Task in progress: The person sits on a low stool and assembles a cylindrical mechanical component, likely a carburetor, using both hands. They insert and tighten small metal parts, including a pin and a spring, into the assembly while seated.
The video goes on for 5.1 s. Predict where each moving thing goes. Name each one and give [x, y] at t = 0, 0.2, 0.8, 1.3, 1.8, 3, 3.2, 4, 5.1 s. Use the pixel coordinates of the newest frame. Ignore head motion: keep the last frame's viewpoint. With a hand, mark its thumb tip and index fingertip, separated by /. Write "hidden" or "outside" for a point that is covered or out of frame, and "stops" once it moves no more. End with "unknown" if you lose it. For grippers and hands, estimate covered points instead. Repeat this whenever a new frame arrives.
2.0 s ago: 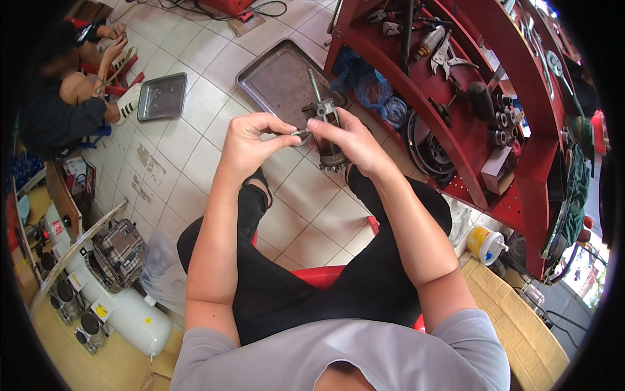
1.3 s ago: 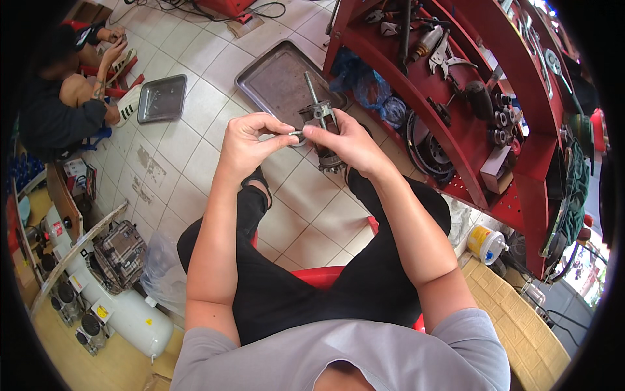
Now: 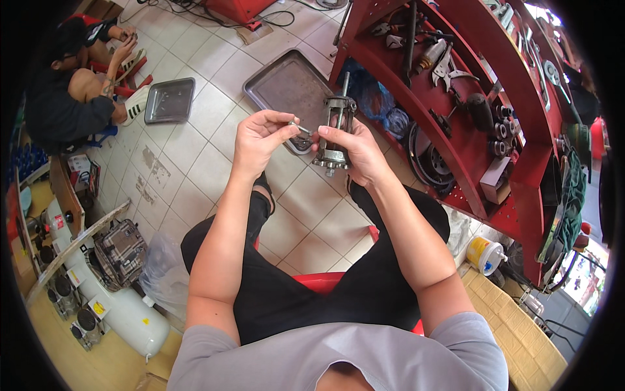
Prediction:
cylindrical metal assembly with shaft and gear: [336, 133] [335, 134] [339, 134] [339, 134] [339, 134] [340, 132] [338, 133] [345, 135] [367, 131]
small silver bolt: [302, 129] [305, 131] [311, 134] [312, 136] [309, 135] [310, 134] [293, 131] [283, 136] hidden
left hand: [292, 129]/[290, 118] [298, 133]/[296, 121] [302, 135]/[302, 128] [303, 131]/[303, 132] [305, 138]/[304, 131] [300, 128]/[303, 129] [286, 124]/[301, 122] [280, 133]/[286, 136] [287, 124]/[286, 126]
right hand: [322, 128]/[328, 125] [318, 132]/[325, 123] [322, 133]/[332, 121] [323, 134]/[331, 121] [322, 134]/[332, 124] [323, 133]/[332, 120] [321, 134]/[331, 122] [329, 140]/[337, 126] [349, 148]/[359, 130]

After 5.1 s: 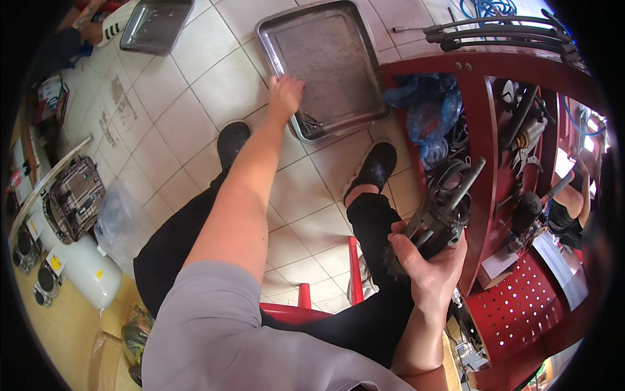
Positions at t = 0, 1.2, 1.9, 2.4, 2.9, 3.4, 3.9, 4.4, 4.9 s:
cylindrical metal assembly with shaft and gear: [430, 228] [379, 232] outside outside outside outside outside outside outside
left hand: [301, 90]/[300, 91] [313, 110]/[307, 101] outside [265, 386]/[255, 381] [253, 375]/[255, 369] [241, 356]/[239, 352] outside outside outside
right hand: [394, 239]/[418, 212] [351, 241]/[373, 211] outside unknown

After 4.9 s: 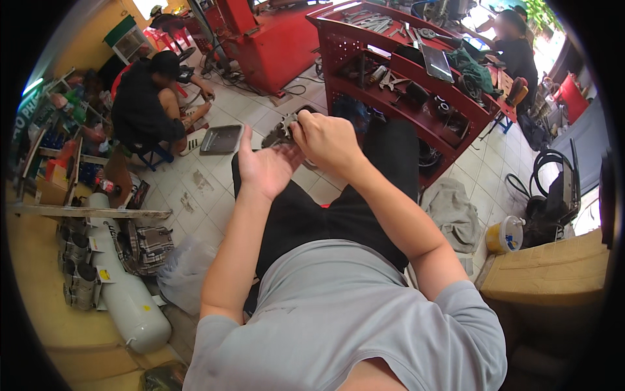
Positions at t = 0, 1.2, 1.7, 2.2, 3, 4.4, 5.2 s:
cylindrical metal assembly with shaft and gear: [282, 135] [303, 165] [289, 163] [288, 162] [288, 162] [320, 168] [308, 166]
left hand: [246, 124]/[288, 128] [332, 172]/[314, 133] [312, 163]/[309, 131] [309, 159]/[307, 129] unknown
right hand: [294, 124]/[308, 128] [316, 186]/[318, 159] [315, 173]/[322, 155] [315, 169]/[328, 154] [318, 170]/[327, 149] [325, 154]/[320, 144] [326, 168]/[327, 146]

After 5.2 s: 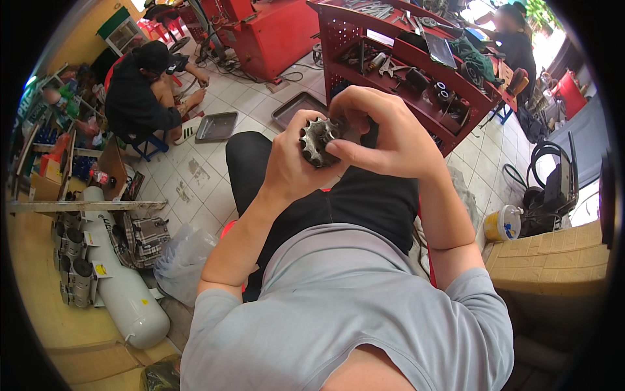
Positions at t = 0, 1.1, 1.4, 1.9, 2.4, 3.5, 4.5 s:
right hand: [339, 144]/[339, 121] [336, 150]/[351, 135] [341, 153]/[337, 131] [332, 158]/[327, 131] [332, 147]/[324, 124] [335, 149]/[323, 115] [335, 153]/[329, 132]

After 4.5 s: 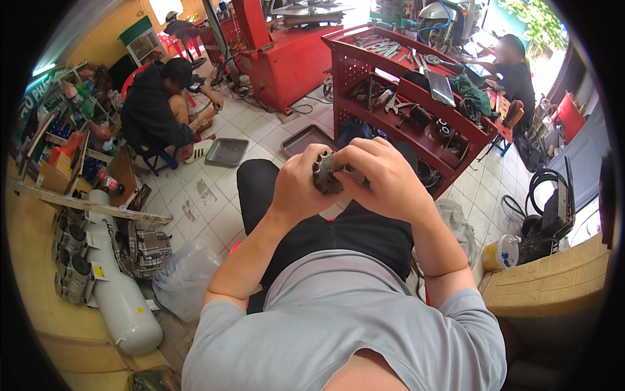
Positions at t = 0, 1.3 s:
right hand: [344, 183]/[340, 165] [348, 178]/[336, 152]

